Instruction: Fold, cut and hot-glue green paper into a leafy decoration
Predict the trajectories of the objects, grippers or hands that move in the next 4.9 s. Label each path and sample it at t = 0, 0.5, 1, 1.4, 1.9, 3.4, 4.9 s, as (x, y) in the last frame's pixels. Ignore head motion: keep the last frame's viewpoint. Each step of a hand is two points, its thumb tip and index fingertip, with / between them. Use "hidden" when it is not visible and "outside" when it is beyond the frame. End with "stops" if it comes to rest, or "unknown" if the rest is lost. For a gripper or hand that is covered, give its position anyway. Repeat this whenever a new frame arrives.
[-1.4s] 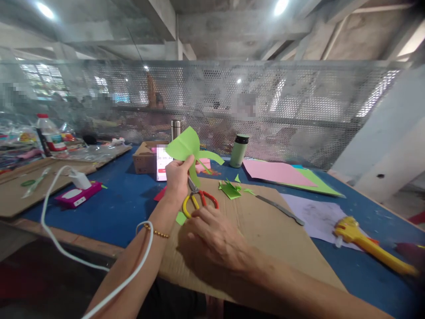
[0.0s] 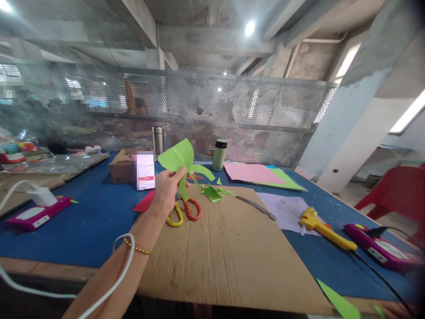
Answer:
green paper leafy cutout: (179, 159) (211, 182) (219, 196) (220, 168) (211, 179) (187, 165) (195, 164)
left hand: (189, 168)/(185, 174) (211, 189)/(209, 197) (211, 199)/(210, 202) (229, 195)/(228, 206) (216, 179)/(212, 195) (188, 167)/(182, 178) (194, 169)/(191, 182)

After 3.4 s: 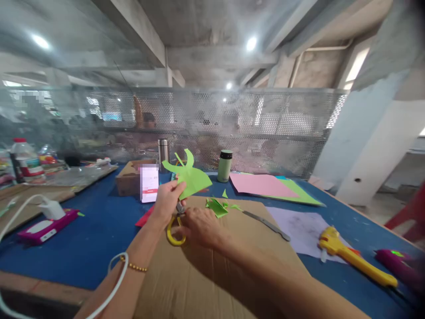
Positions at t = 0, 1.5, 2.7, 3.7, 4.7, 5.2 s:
green paper leafy cutout: (189, 178) (197, 179) (200, 182) stops
scissors with yellow and red handles: (178, 222) hidden hidden (246, 218) stops
left hand: (190, 181)/(185, 192) (196, 183)/(193, 197) (199, 187)/(197, 200) stops

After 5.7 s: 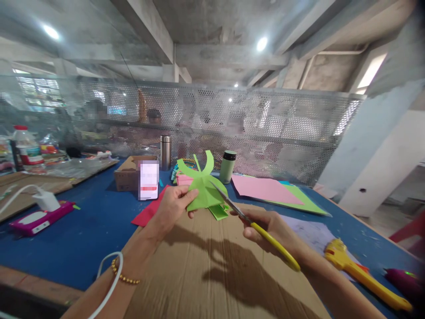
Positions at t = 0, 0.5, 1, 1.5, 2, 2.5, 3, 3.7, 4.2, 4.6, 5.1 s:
green paper leafy cutout: (203, 187) (205, 189) (206, 191) (206, 192) (206, 192) (209, 193) (209, 194) stops
scissors with yellow and red handles: (251, 223) (253, 224) (257, 224) (255, 225) (255, 226) (255, 227) (256, 229) stops
left hand: (201, 191)/(195, 205) (202, 193)/(196, 207) (203, 195)/(198, 208) (204, 196)/(198, 209) (205, 196)/(200, 209) (207, 197)/(201, 211) (207, 198)/(202, 211) (208, 198)/(202, 212) (208, 199)/(203, 210) (205, 199)/(201, 209) (208, 202)/(205, 209)
right hand: (238, 229)/(230, 224) (242, 235)/(229, 220) (245, 237)/(231, 218) (243, 236)/(229, 217) (241, 235)/(230, 221) (239, 234)/(228, 223) (242, 237)/(231, 226) stops

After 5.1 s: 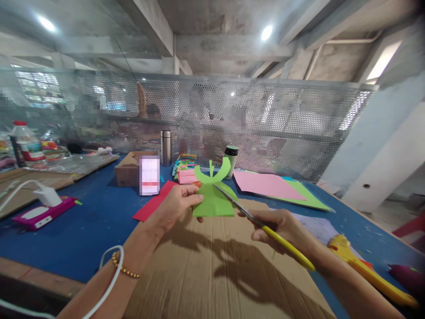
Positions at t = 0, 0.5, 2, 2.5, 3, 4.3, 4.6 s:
green paper leafy cutout: (212, 192) (213, 197) (209, 205) (214, 204) (219, 215) (194, 176) (197, 180)
scissors with yellow and red handles: (260, 226) (264, 230) (234, 221) (242, 227) (256, 224) (244, 222) (244, 222)
left hand: (209, 197)/(206, 204) (206, 201)/(202, 207) (219, 205)/(217, 213) (228, 215)/(229, 218) (225, 211)/(231, 203) (199, 187)/(197, 182) (202, 192)/(202, 184)
right hand: (247, 235)/(236, 221) (250, 240)/(243, 231) (225, 211)/(220, 211) (229, 220)/(217, 216) (237, 213)/(231, 197) (231, 223)/(227, 221) (229, 225)/(227, 221)

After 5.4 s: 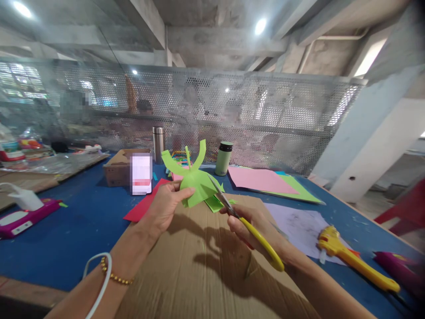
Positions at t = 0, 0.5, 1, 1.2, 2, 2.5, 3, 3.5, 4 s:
green paper leafy cutout: (194, 181) (194, 181) (194, 181) (195, 182) (197, 183) (199, 186) (201, 190) (202, 192) (203, 195)
scissors with yellow and red handles: (238, 217) (239, 218) (243, 220) (245, 220) (252, 219) (256, 221) (255, 222) (258, 225) (259, 226)
left hand: (199, 192)/(198, 185) (199, 191)/(199, 186) (199, 192)/(199, 187) (198, 191)/(199, 187) (199, 192)/(200, 191) (200, 196)/(203, 195) (202, 201)/(206, 197) (202, 203)/(207, 200) (203, 207)/(206, 204)
right hand: (224, 219)/(226, 226) (224, 221)/(221, 220) (227, 224)/(223, 220) (229, 224)/(225, 221) (236, 227)/(232, 225) (240, 230)/(234, 222) (241, 233)/(231, 223) (242, 236)/(233, 225) (246, 240)/(235, 228)

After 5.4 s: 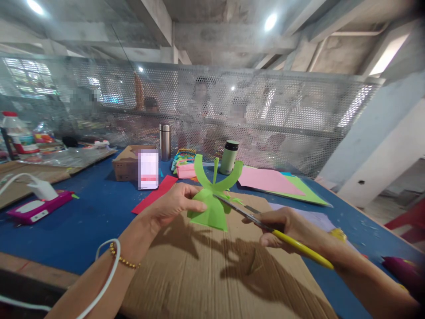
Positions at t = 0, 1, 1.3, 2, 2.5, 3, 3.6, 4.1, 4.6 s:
green paper leafy cutout: (211, 198) (196, 173) (197, 174) (198, 175) (198, 176) (198, 176) (198, 176) (199, 177) (194, 173)
scissors with yellow and red handles: (270, 230) (238, 221) (239, 222) (239, 222) (239, 221) (239, 221) stops
left hand: (210, 210)/(212, 209) (202, 183)/(202, 178) (203, 184)/(203, 180) (205, 184)/(204, 180) (204, 185)/(204, 181) (204, 186)/(204, 182) (204, 186)/(204, 183) (205, 186)/(204, 184) (201, 182)/(200, 178)
right hand: (256, 243)/(254, 242) (225, 223)/(221, 224) (226, 225)/(222, 225) (224, 225)/(223, 225) (225, 224)/(222, 223) (226, 225)/(224, 224) (225, 225)/(224, 226) (226, 227)/(225, 226) (229, 223)/(225, 230)

